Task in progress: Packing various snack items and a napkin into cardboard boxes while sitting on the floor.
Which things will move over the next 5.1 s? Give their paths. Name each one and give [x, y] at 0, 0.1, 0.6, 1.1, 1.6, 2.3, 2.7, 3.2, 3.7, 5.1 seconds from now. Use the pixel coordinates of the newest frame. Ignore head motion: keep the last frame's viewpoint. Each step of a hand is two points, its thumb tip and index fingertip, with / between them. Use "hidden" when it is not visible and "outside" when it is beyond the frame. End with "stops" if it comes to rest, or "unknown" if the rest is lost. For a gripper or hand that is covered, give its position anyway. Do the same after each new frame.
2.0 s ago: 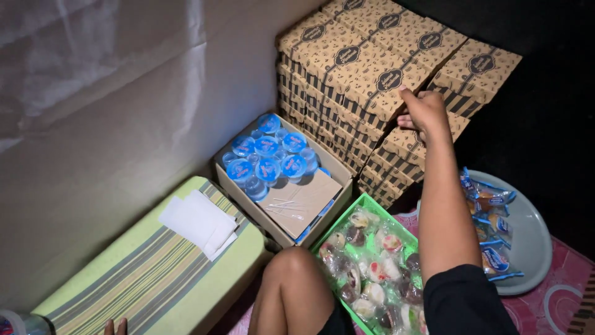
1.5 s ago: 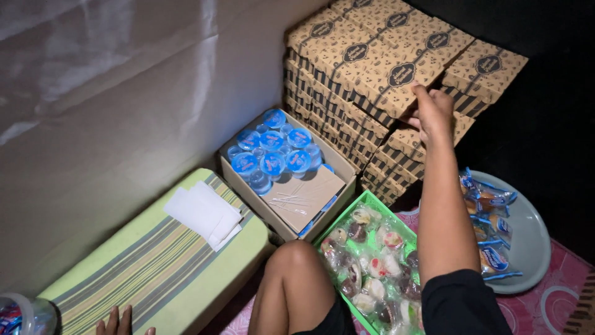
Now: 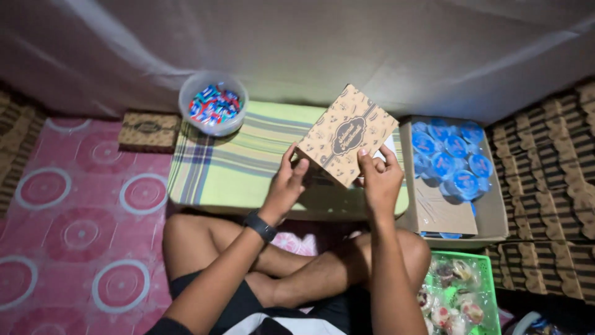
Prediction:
patterned brown cardboard snack box: [347, 136] [337, 138] [300, 160] [302, 165] [299, 165] [303, 164] [303, 161] [305, 164] [308, 147] [308, 145]
left hand: [306, 158]/[295, 142] [307, 153]/[286, 138] [268, 152]/[265, 132] [275, 157]/[266, 148] [281, 194]/[277, 156] [280, 182]/[281, 153] [277, 141]/[279, 124] [267, 151]/[279, 137] [273, 132]/[279, 136] [280, 143]/[273, 138]
right hand: [364, 152]/[377, 147] [353, 155]/[368, 149] [340, 163]/[347, 151] [334, 167]/[338, 166] [324, 194]/[332, 168] [335, 184]/[337, 158] [350, 158]/[353, 136] [349, 164]/[345, 146] [352, 140]/[347, 137] [351, 149]/[347, 138]

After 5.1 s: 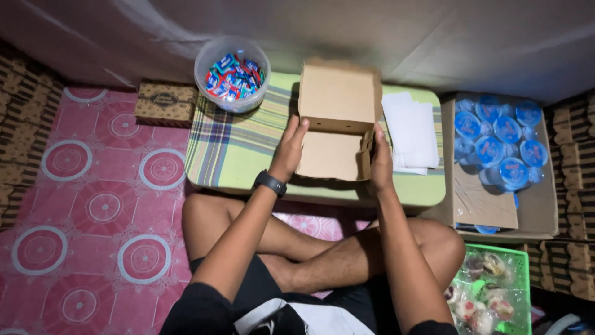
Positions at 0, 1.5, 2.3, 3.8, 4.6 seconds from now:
white paper napkin: [409, 130] [456, 112] [495, 104] [334, 148] [334, 153]
left hand: [304, 122]/[295, 115] [287, 125]/[288, 108] [274, 114]/[273, 97] [305, 132]/[298, 102] [318, 141]/[323, 138]
right hand: [383, 130]/[377, 117] [433, 129]/[429, 131] [467, 121]/[460, 119] [360, 142]/[374, 103] [352, 156]/[347, 135]

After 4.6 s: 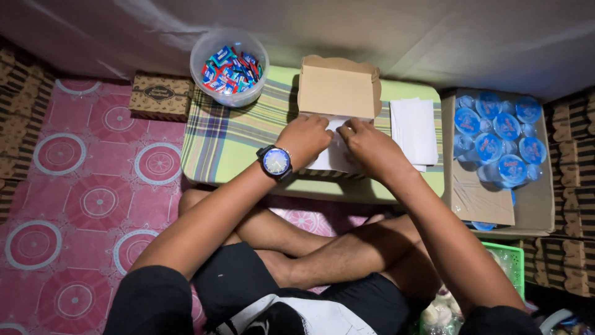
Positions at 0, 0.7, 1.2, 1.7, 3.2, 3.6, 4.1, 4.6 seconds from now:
white paper napkin: [335, 145] [329, 155] [328, 153] [328, 154] [313, 152] stops
left hand: [318, 139]/[323, 136] [318, 141]/[322, 142] [312, 140]/[312, 140] [315, 137]/[315, 137] [299, 144]/[307, 126] stops
right hand: [352, 155]/[347, 134] [342, 158]/[340, 135] [352, 152]/[346, 137] [352, 155]/[343, 136] [329, 164]/[318, 141] [328, 166]/[319, 142] [321, 167]/[318, 141] [320, 168]/[316, 140]

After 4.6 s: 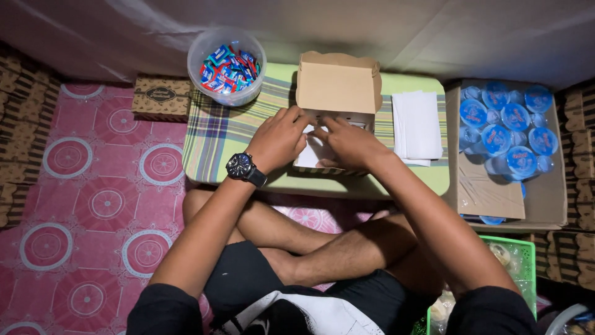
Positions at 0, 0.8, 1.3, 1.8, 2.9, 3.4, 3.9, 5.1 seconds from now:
white paper napkin: [313, 149] [320, 145] [314, 150] [315, 147] [329, 149] stops
left hand: [304, 137]/[306, 124] [303, 137]/[306, 124] [305, 138]/[306, 123] [305, 139]/[308, 124] [304, 135]/[309, 119] [271, 131]/[274, 118] [279, 127]/[281, 122] unknown
right hand: [323, 162]/[318, 133] [347, 156]/[340, 133] [322, 160]/[320, 132] [322, 160]/[322, 133] [369, 135]/[370, 133] [554, 256]/[551, 247] outside outside

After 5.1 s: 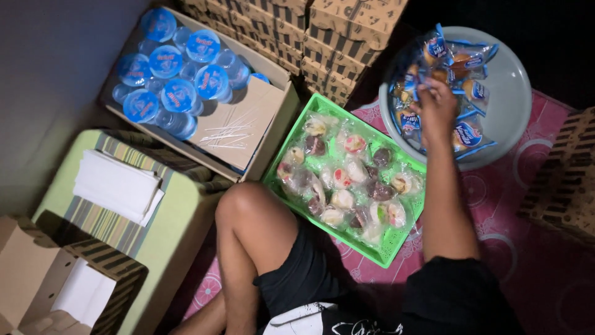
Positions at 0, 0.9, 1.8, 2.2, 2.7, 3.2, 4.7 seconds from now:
blue Susu Vanila bread packet: [426, 82] [294, 132] outside outside outside outside [45, 313]
right hand: [421, 88]/[425, 82] [326, 116]/[295, 121] outside outside outside outside [62, 303]/[38, 303]

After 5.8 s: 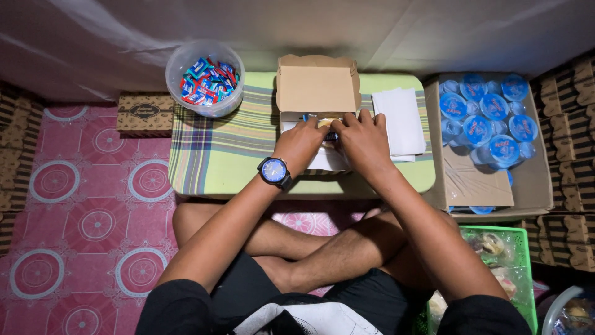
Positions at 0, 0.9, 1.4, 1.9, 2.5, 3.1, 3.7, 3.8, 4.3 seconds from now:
blue Susu Vanila bread packet: [328, 132] [319, 140] stops
left hand: [315, 135]/[322, 132] [282, 156]/[276, 145] [285, 155]/[278, 146] [286, 156]/[278, 147] [285, 155]/[278, 147] [281, 154]/[275, 144] [270, 153]/[266, 144] stops
right hand: [339, 141]/[338, 128] [330, 151]/[331, 129] [331, 141]/[329, 141] [331, 148]/[332, 132] [329, 135]/[325, 128] [351, 126]/[354, 120] [482, 143]/[513, 126] [489, 146]/[522, 132] [493, 140]/[524, 131]

